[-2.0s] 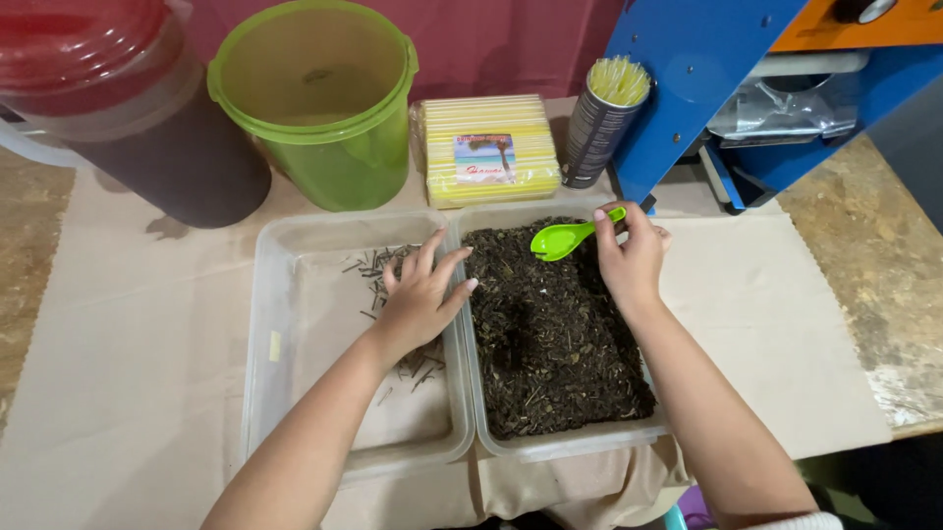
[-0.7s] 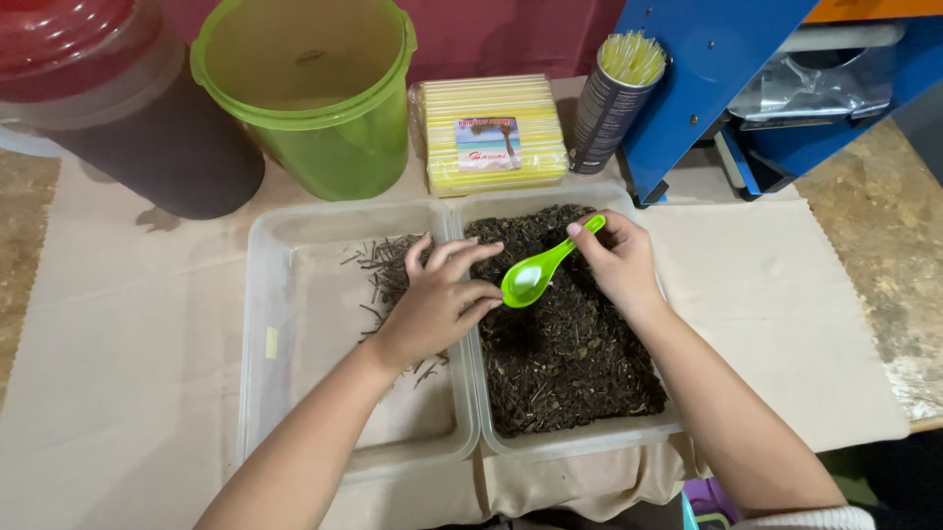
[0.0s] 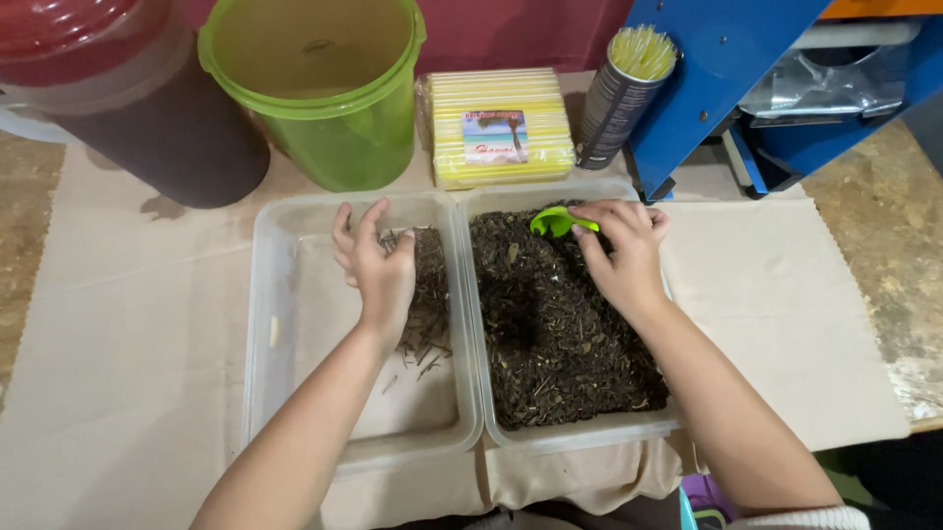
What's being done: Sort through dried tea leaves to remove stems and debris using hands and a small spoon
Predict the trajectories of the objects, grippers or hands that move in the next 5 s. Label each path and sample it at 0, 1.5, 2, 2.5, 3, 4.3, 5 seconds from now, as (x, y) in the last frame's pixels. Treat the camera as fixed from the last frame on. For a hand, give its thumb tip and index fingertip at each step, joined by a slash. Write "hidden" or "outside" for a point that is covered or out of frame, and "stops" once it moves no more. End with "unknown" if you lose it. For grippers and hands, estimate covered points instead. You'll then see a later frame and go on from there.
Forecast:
small green plastic spoon: (563, 221) (530, 274) (555, 221) (579, 201) (596, 228) (561, 246) (555, 237)
left hand: (412, 234)/(389, 207) (475, 260)/(474, 239) (445, 235)/(421, 205) (452, 237)/(427, 209) (462, 241)/(434, 209) (473, 254)/(447, 218) (481, 264)/(481, 232)
right hand: (576, 226)/(571, 215) (536, 274)/(531, 273) (565, 232)/(560, 229) (600, 212)/(597, 200) (621, 205)/(610, 194) (577, 224)/(573, 211) (605, 214)/(597, 207)

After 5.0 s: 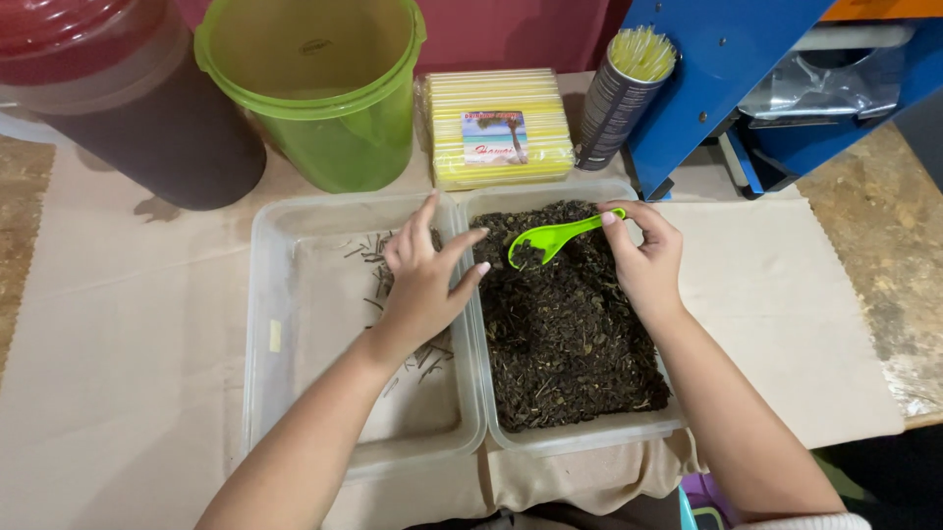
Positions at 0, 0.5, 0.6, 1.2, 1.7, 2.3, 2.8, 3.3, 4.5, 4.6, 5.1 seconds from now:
small green plastic spoon: (557, 237) (547, 250) (545, 251) (544, 255) (543, 257) (543, 257) (542, 259) (547, 257) (563, 245) (560, 249) (558, 250)
left hand: (484, 265)/(484, 231) (508, 293)/(518, 278) (508, 295)/(514, 281) (508, 295)/(506, 279) (505, 295)/(508, 284) (505, 294)/(508, 285) (507, 296)/(503, 293) (506, 294)/(503, 293) (475, 249)/(473, 255) (448, 238)/(447, 237) (430, 240)/(418, 215)
right hand: (607, 214)/(599, 207) (591, 221)/(588, 213) (588, 223)/(586, 214) (585, 225)/(583, 218) (585, 226)/(581, 219) (583, 227)/(581, 218) (580, 229)/(578, 220) (585, 226)/(581, 217) (584, 237)/(582, 228) (580, 238)/(577, 230) (580, 227)/(578, 222)

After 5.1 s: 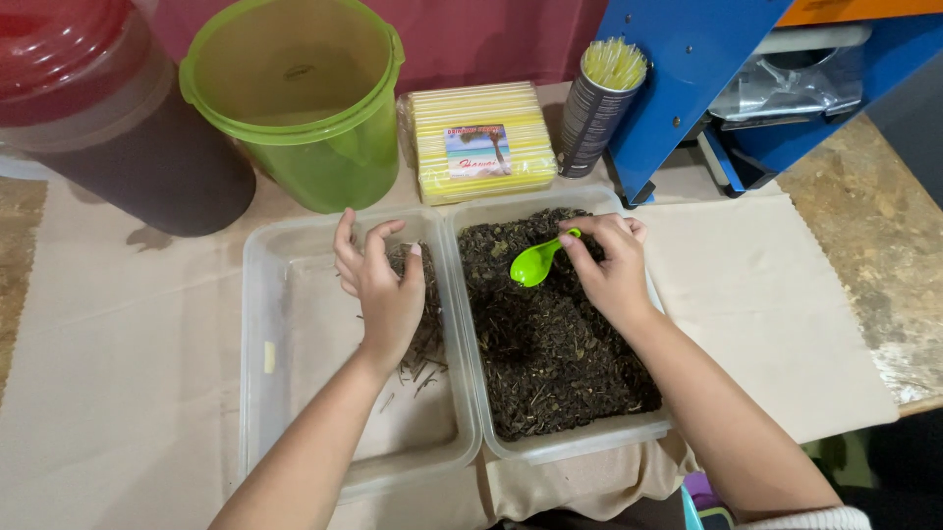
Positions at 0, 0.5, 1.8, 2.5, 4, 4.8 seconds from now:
small green plastic spoon: (542, 258) (548, 257) (542, 272) (570, 220) (551, 245) (537, 275)
left hand: (417, 254)/(403, 230) (447, 263)/(450, 250) (499, 311)/(507, 299) (423, 266)/(421, 266) (483, 293)/(468, 250) (510, 322)/(506, 314)
right hand: (562, 234)/(561, 229) (582, 224)/(580, 218) (575, 228)/(568, 225) (586, 221)/(586, 218) (580, 222)/(582, 219) (570, 230)/(568, 232)

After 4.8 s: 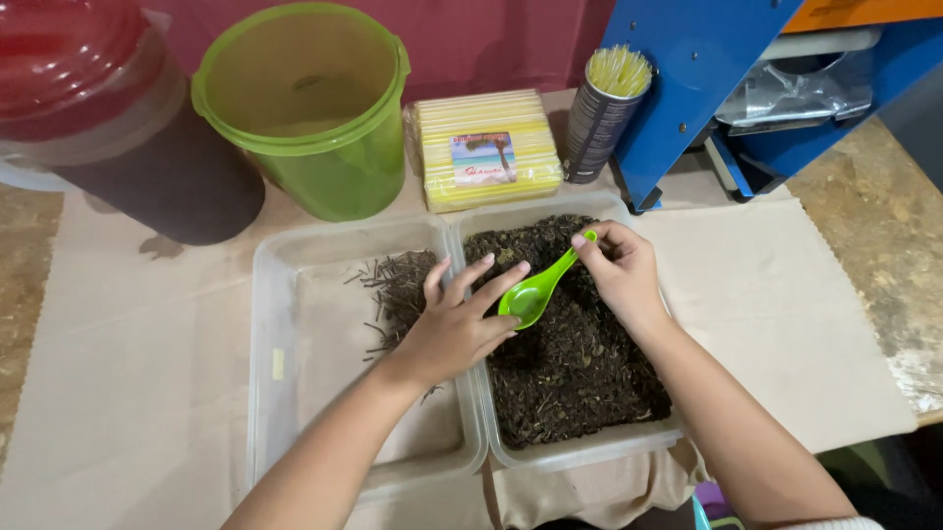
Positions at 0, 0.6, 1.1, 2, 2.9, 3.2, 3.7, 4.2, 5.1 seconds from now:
small green plastic spoon: (542, 283) (535, 276) (573, 226) (555, 247) (551, 252) (548, 254) (550, 255) (555, 258) (538, 272)
left hand: (515, 330)/(511, 322) (422, 246)/(425, 240) (396, 245)/(398, 232) (466, 277)/(464, 254) (465, 280)/(467, 260) (467, 282)/(467, 260) (469, 282)/(469, 260) (469, 283)/(471, 261) (502, 310)/(501, 306)
right hand: (575, 237)/(573, 239) (575, 242)/(570, 237) (627, 212)/(619, 207) (582, 238)/(584, 236) (575, 242)/(575, 238) (571, 245)/(571, 239) (572, 246)/(568, 242) (593, 227)/(587, 228) (587, 230)/(578, 231)

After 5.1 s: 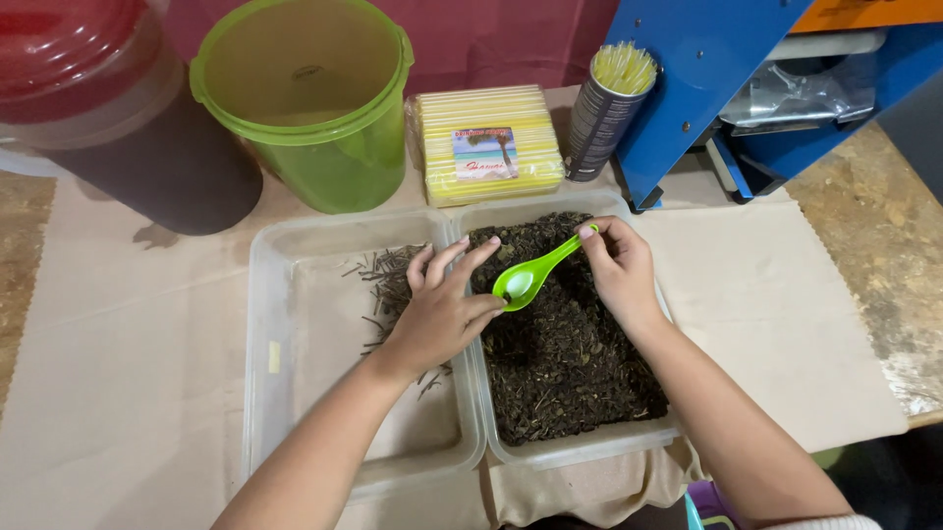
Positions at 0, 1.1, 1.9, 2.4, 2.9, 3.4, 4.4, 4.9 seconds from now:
small green plastic spoon: (538, 269) (551, 231) (509, 269) (552, 279) (540, 237) (538, 229) (530, 240) (532, 247)
left hand: (502, 307)/(500, 303) (408, 252)/(400, 231) (444, 268)/(439, 246) (447, 271)/(442, 248) (449, 275)/(446, 250) (455, 276)/(452, 252) stops
right hand: (587, 229)/(578, 230) (592, 235)/(599, 231) (511, 299)/(522, 294) (569, 258)/(572, 253) (551, 275)/(557, 258) (535, 263)/(540, 248) (557, 249)/(557, 244) (571, 237)/(565, 229)

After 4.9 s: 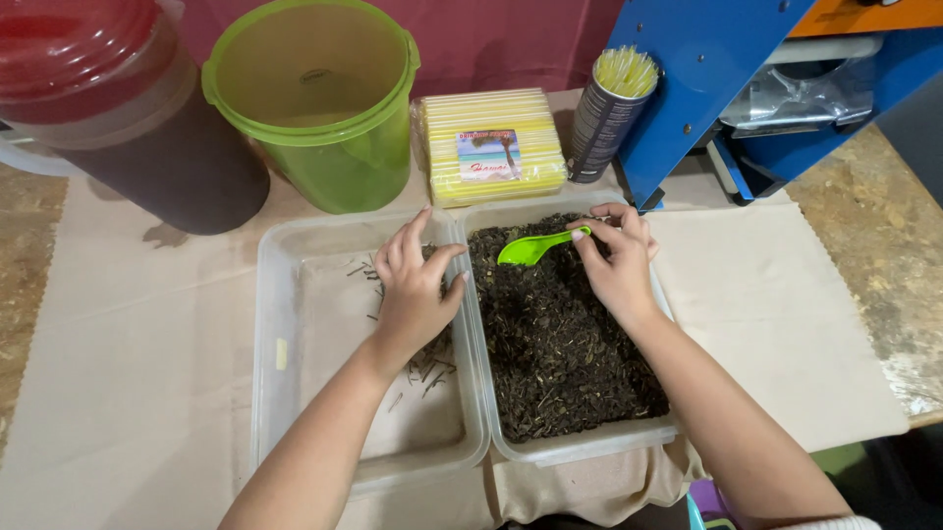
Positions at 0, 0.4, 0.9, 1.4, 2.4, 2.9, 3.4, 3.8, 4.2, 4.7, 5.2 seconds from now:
small green plastic spoon: (538, 246) (542, 257) (541, 275) (542, 274) (526, 269) (530, 322) (551, 321) (585, 266) (619, 284) (562, 329) (564, 321)
left hand: (463, 275)/(462, 252) (467, 277)/(482, 267) (493, 301)/(503, 298) (501, 307)/(504, 303) (442, 241)/(437, 246) (416, 242)/(397, 222) (457, 261)/(445, 242) (503, 303)/(491, 268) (507, 329)/(484, 286) (501, 380)/(482, 314) (507, 376)/(485, 312)
right hand: (576, 237)/(571, 229) (588, 229)/(578, 227) (581, 237)/(572, 239) (584, 235)/(574, 236) (559, 259)/(551, 253) (542, 349)/(547, 349) (576, 326)/(571, 315) (606, 287)/(608, 277) (656, 293)/(643, 294) (597, 342)/(589, 338) (599, 310)/(602, 307)

